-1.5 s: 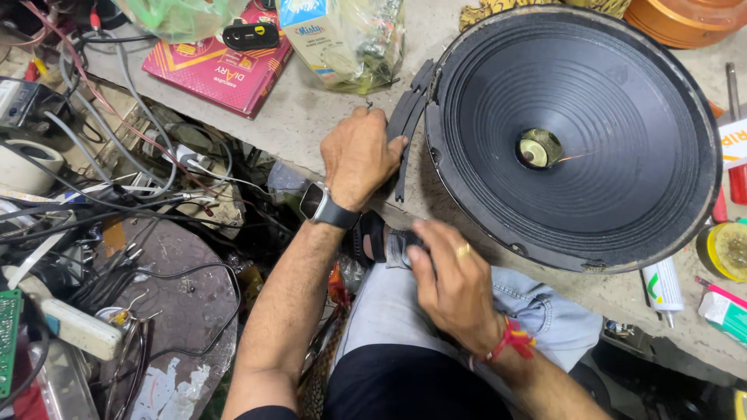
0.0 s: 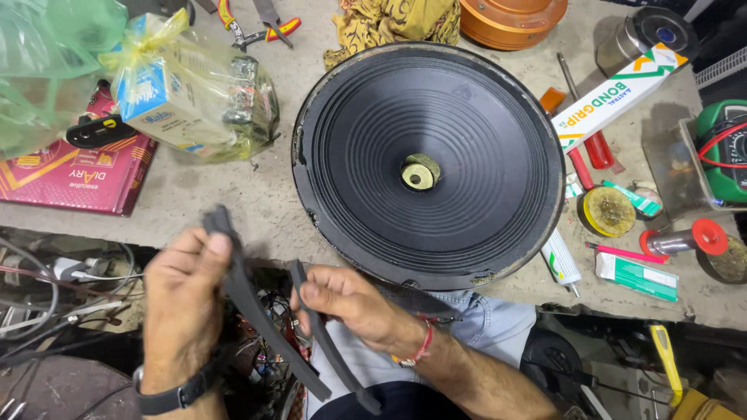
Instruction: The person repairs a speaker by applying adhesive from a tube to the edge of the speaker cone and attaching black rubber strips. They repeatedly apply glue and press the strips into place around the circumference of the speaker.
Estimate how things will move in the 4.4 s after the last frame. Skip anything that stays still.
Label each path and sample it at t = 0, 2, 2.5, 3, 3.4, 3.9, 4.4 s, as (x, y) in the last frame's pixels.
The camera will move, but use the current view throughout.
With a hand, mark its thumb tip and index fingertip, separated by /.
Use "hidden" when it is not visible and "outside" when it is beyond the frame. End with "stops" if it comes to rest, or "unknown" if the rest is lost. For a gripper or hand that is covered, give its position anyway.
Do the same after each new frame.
bunch of black rubber strips: (254, 309) (259, 205) stops
single black rubber strip: (328, 344) (616, 326) (396, 373) outside outside (362, 341) (374, 339)
white adhesive tube: (558, 255) (558, 255) (558, 255) (605, 240) (622, 226) (541, 222) (532, 239)
left hand: (221, 240)/(231, 242) (348, 351)/(303, 280) (413, 371)/(430, 354) outside/(453, 342) outside/(515, 346) (362, 319)/(360, 283) (360, 306)/(365, 288)
right hand: (305, 289)/(296, 307) (618, 345)/(642, 325) (552, 318)/(555, 303) (594, 237)/(581, 228) (642, 222)/(613, 213) (530, 251)/(528, 209) (505, 269)/(517, 232)

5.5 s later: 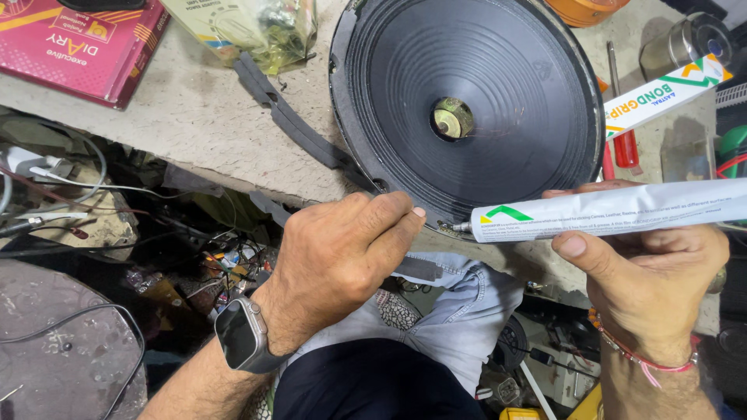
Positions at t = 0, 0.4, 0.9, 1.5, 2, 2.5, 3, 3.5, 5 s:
white adhesive tube: (613, 210) (632, 216) (655, 223) (703, 226) (740, 210) (738, 206) (719, 212) (700, 206) (704, 203)
right hand: (561, 234)/(587, 198) (573, 240)/(599, 204) (596, 241)/(622, 211) (631, 240)/(654, 218) (673, 223)/(697, 202) (668, 221)/(692, 198) (645, 234)/(665, 210) (625, 234)/(645, 204) (627, 242)/(640, 206)

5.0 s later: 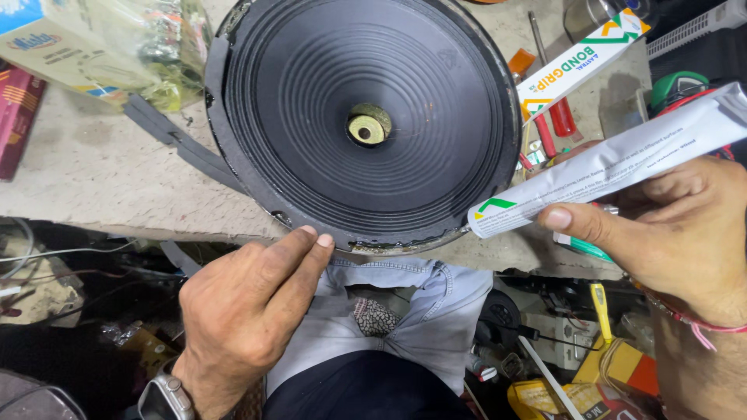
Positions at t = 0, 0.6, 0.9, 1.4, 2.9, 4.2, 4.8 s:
white adhesive tube: (609, 166) (653, 126) (651, 137) (646, 130) (621, 146) (514, 159) (626, 140)
right hand: (550, 217)/(557, 178) (588, 165)/(608, 137) (587, 181)/(606, 148) (580, 178)/(597, 146) (561, 194)/(574, 157) (461, 219)/(464, 173) (568, 185)/(583, 152)

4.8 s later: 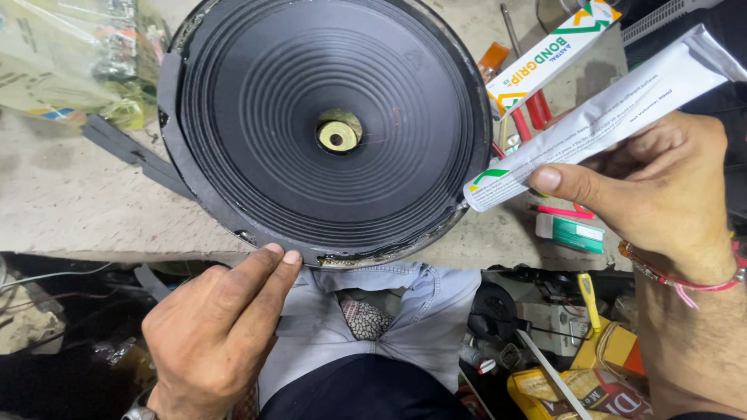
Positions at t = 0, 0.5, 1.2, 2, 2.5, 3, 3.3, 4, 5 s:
single black rubber strip: (289, 327) (283, 333) (282, 334) (285, 332) (284, 333) (284, 333) (283, 336) (280, 336) (280, 343)
white adhesive tube: (595, 125) (619, 85) (625, 84) (604, 94) (602, 103) (600, 99) (599, 105) (618, 85) (626, 43)
left hand: (283, 270)/(289, 252) (278, 285)/(281, 260) (275, 291)/(280, 258) (282, 279)/(285, 259) (283, 274)/(287, 259) (280, 281)/(284, 261) (277, 280)/(281, 259) (275, 289)/(278, 263) (273, 293)/(275, 265)
right hand: (542, 175)/(555, 140) (558, 128)/(577, 99) (560, 132)/(576, 106) (546, 146)/(562, 115) (542, 151)/(557, 123) (543, 150)/(556, 122) (541, 152)/(554, 116) (562, 140)/(579, 104) (561, 89)/(580, 52)

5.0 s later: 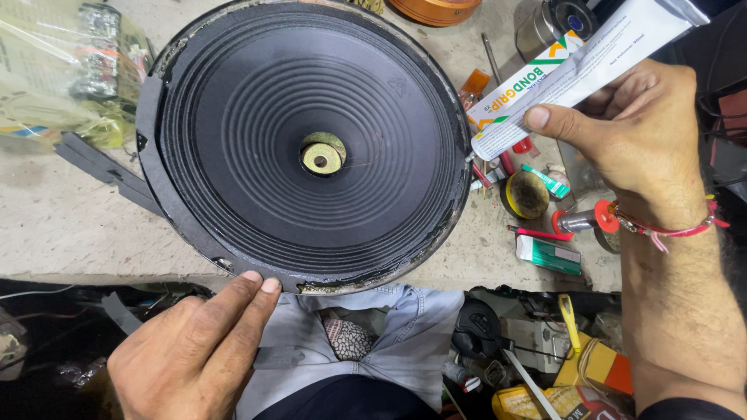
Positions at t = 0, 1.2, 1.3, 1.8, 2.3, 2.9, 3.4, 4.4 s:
white adhesive tube: (584, 72) (583, 56) (577, 64) (577, 95) (527, 107) (559, 32) (560, 50) (554, 122)
left hand: (261, 308)/(264, 279) (260, 306)/(263, 280) (260, 306)/(262, 280) (260, 286)/(269, 267) (249, 307)/(256, 271) (248, 304)/(267, 268) (248, 305)/(264, 268) (259, 313)/(258, 268)
right hand: (530, 112)/(545, 79) (531, 93)/(546, 65) (527, 101)/(544, 71) (525, 145)/(531, 118) (509, 131)/(499, 120) (512, 69)/(528, 52) (518, 88)/(531, 67) (510, 167)/(515, 133)

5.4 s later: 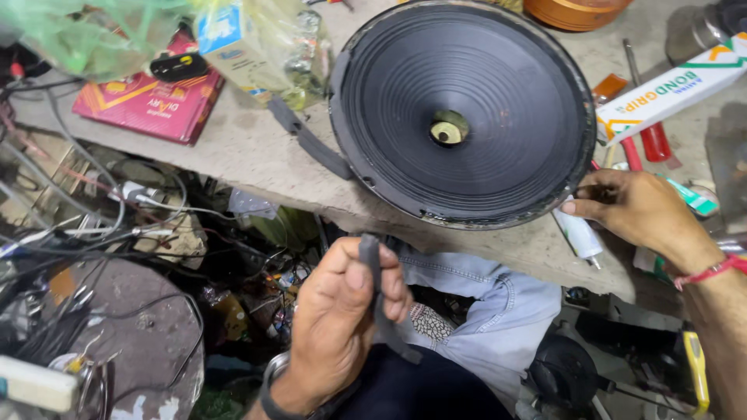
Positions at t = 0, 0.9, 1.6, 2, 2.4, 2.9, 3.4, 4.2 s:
single black rubber strip: (378, 306) (560, 237) (582, 168) (590, 140) (587, 139) (531, 208) (511, 220) (458, 230)
white adhesive tube: (574, 226) (549, 209) hidden hidden hidden hidden hidden hidden
left hand: (358, 270)/(390, 260) (406, 272)/(378, 243) (388, 238)/(399, 215) (395, 236)/(404, 215) (394, 237)/(402, 216) (396, 237)/(404, 218) stops
right hand: (568, 209)/(584, 195) (548, 265)/(515, 232) (522, 236)/(459, 207) (538, 225)/(479, 193) (526, 213)/(476, 195) (503, 233)/(473, 212) (480, 243)/(451, 218) (477, 247)/(456, 222)

